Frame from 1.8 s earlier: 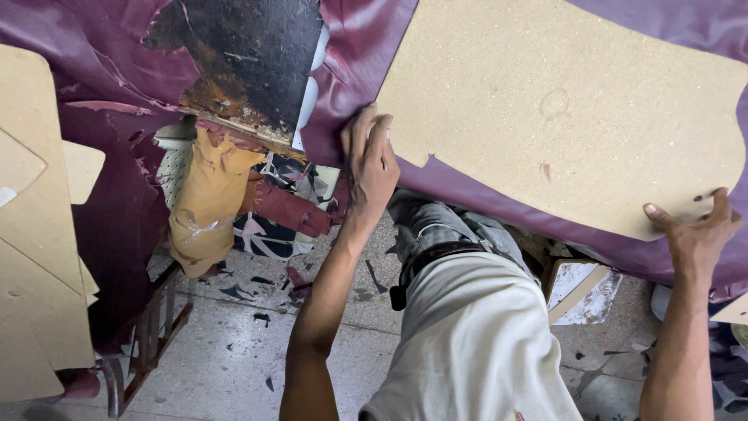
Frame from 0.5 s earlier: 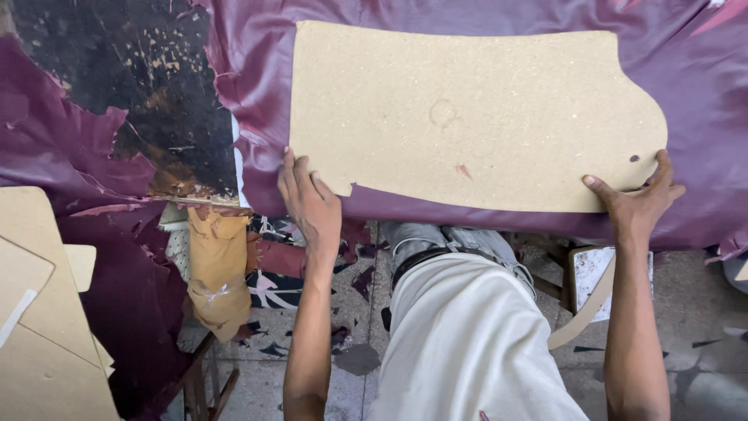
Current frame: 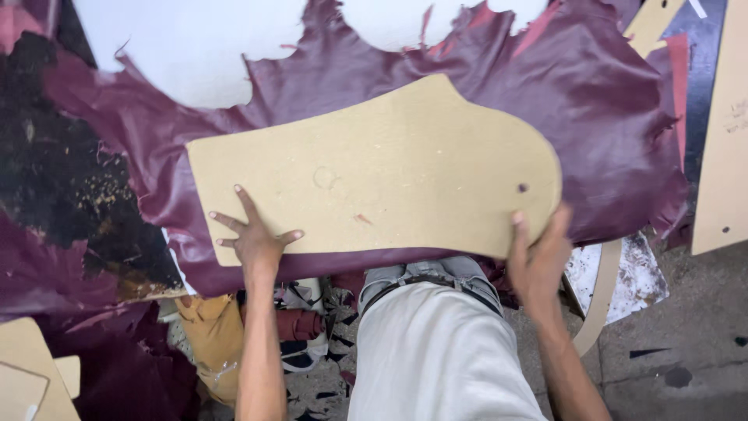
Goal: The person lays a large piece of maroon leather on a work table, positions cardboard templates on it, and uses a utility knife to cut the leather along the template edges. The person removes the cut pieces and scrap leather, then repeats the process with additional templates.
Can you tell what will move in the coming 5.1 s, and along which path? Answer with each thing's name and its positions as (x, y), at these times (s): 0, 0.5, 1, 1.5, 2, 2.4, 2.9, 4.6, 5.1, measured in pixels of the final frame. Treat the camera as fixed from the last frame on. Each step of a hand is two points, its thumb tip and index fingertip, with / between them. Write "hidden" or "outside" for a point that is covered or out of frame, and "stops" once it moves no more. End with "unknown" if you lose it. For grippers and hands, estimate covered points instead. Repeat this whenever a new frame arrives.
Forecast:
large sleeve-shaped cardboard template: (380, 181) (358, 175) (385, 173) (384, 173) (381, 171) (390, 170) (357, 172) (363, 171) (363, 171)
large maroon leather hide: (514, 88) (514, 88) (514, 88) (514, 88) (514, 88) (514, 88) (514, 88) (564, 194) (607, 179)
teal utility knife: hidden hidden hidden hidden hidden hidden hidden (692, 122) (643, 154)
left hand: (304, 232)/(232, 185) (290, 240)/(216, 188) (272, 248)/(198, 196) (269, 246)/(193, 195) (273, 245)/(195, 196) (269, 245)/(193, 195) (262, 243)/(187, 194) (276, 229)/(194, 181) unknown
right hand: (508, 223)/(524, 217) (438, 292)/(442, 265) (510, 202)/(512, 214) (505, 200)/(515, 219) (506, 197)/(506, 208) (511, 200)/(515, 217) (566, 199)/(572, 197) (670, 133)/(672, 130) (617, 159)/(642, 139)

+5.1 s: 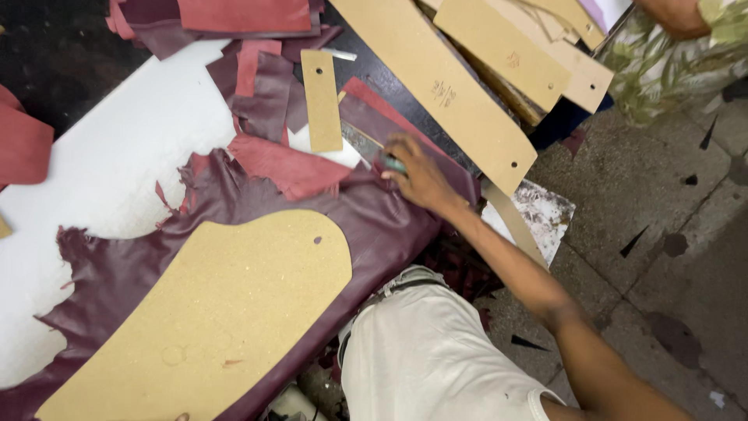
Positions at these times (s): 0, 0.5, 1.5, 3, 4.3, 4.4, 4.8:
large maroon leather hide: (356, 216) (332, 185) (338, 180) (183, 244) stops
teal utility knife: (395, 165) (434, 132) (460, 138) (164, 377) (86, 379) (87, 378) (108, 361)
right hand: (382, 180)/(385, 156) (416, 137)/(426, 137) (446, 151)/(458, 146) (207, 405)/(192, 408) (97, 373)/(77, 375) (97, 374)/(77, 376) (116, 376)/(78, 377)

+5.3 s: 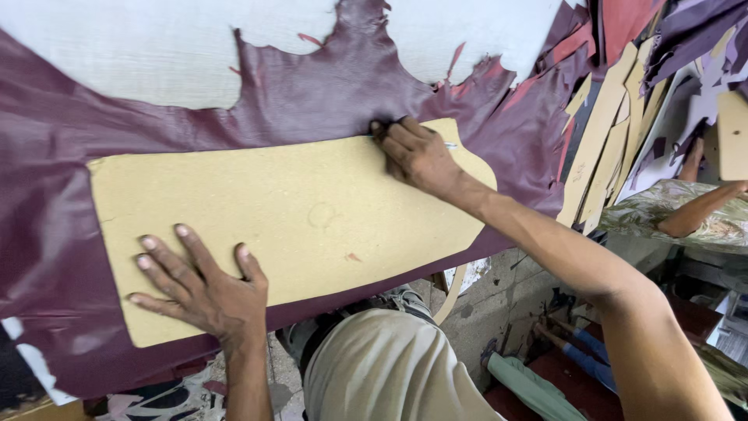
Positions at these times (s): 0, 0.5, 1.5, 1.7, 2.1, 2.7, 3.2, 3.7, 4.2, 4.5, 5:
teal utility knife: (415, 138) (482, 120) (476, 191) (470, 219) (440, 266) (494, 258) (346, 295) (219, 307) (266, 302) (301, 299) (250, 316)
left hand: (238, 246)/(177, 228) (311, 231)/(263, 208) (429, 252)/(453, 191) (430, 253)/(454, 191) (431, 258)/(451, 193) (414, 242)/(419, 205) (124, 303)/(114, 248) (168, 277)/(154, 222) (185, 271)/(159, 234) (171, 254)/(171, 226) (221, 296)/(196, 248)
right hand: (392, 152)/(380, 134) (464, 126)/(456, 106) (476, 204)/(477, 190) (470, 230)/(470, 221) (439, 272)/(441, 263) (493, 259)/(491, 245) (348, 297)/(337, 282) (193, 322)/(161, 306) (240, 320)/(217, 296) (279, 311)/(262, 288) (244, 315)/(248, 302)

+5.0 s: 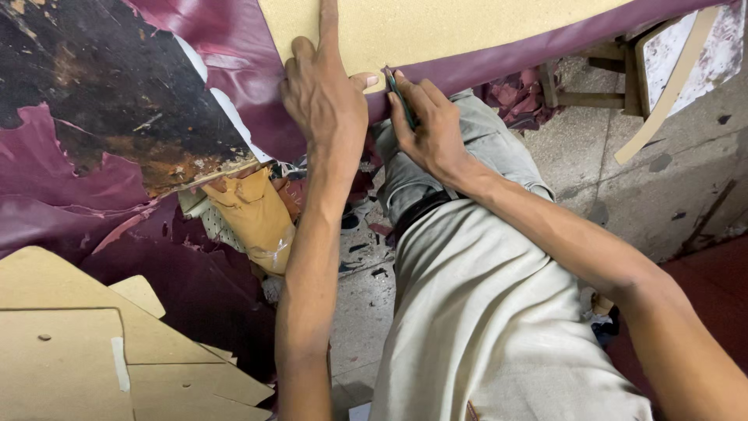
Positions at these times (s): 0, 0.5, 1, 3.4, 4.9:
large sleeve-shaped cardboard template: (438, 23) (438, 23) (438, 23) (27, 365) hidden
teal utility knife: (400, 96) (416, 95) (446, 56) hidden outside
left hand: (364, 81)/outside (361, 75)/outside (355, 64)/outside (183, 410)/outside unknown
right hand: (393, 97)/(394, 76) (408, 101)/(404, 91) (424, 88)/(394, 52) outside outside

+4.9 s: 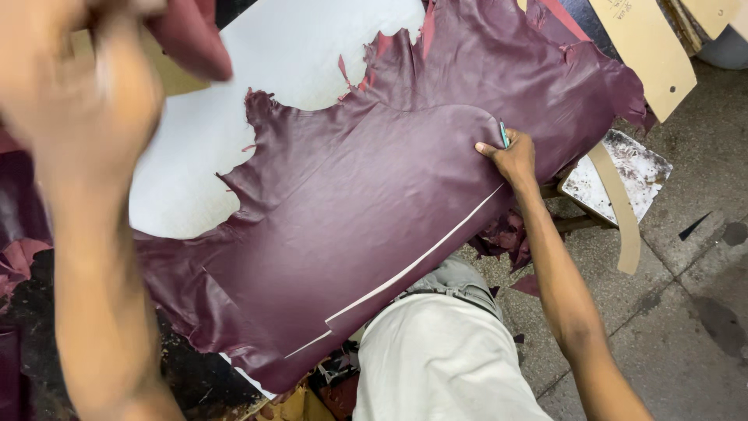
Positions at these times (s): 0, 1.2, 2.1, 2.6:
teal utility knife: (504, 134) (402, 145) (517, 132) (492, 133)
sleeve-shaped maroon leather piece: (356, 222) (345, 226) (369, 210) (362, 210)
left hand: (176, 36)/(155, 22) (316, 403)/(316, 399) (282, 294)/(254, 307) (268, 296)/(249, 309)
right hand: (477, 145)/(488, 141) (388, 158)/(404, 159) (483, 151)/(514, 130) (467, 151)/(480, 141)

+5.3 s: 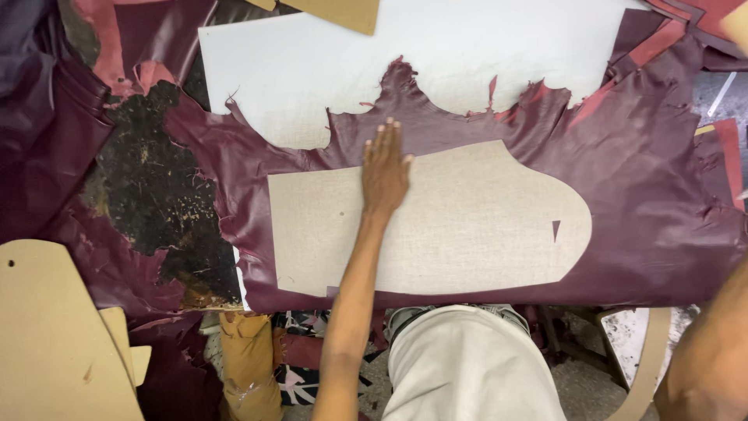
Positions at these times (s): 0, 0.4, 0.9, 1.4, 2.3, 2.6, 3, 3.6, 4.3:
teal utility knife: hidden (584, 188) (532, 158) (479, 163) (512, 177) (430, 134) (404, 131) (496, 131) (469, 201)
small rectangular cardboard template: hidden (528, 136) (478, 117) (412, 151) (404, 145) (402, 142) (402, 142) (402, 142) (420, 144)
left hand: (414, 152)/(399, 122) (363, 164)/(353, 141) (367, 172)/(367, 158) (369, 180)/(364, 161) (375, 178)/(369, 153) (436, 189)/(421, 154) (443, 192)/(428, 162) (438, 186)/(424, 145) (409, 155)/(437, 144)

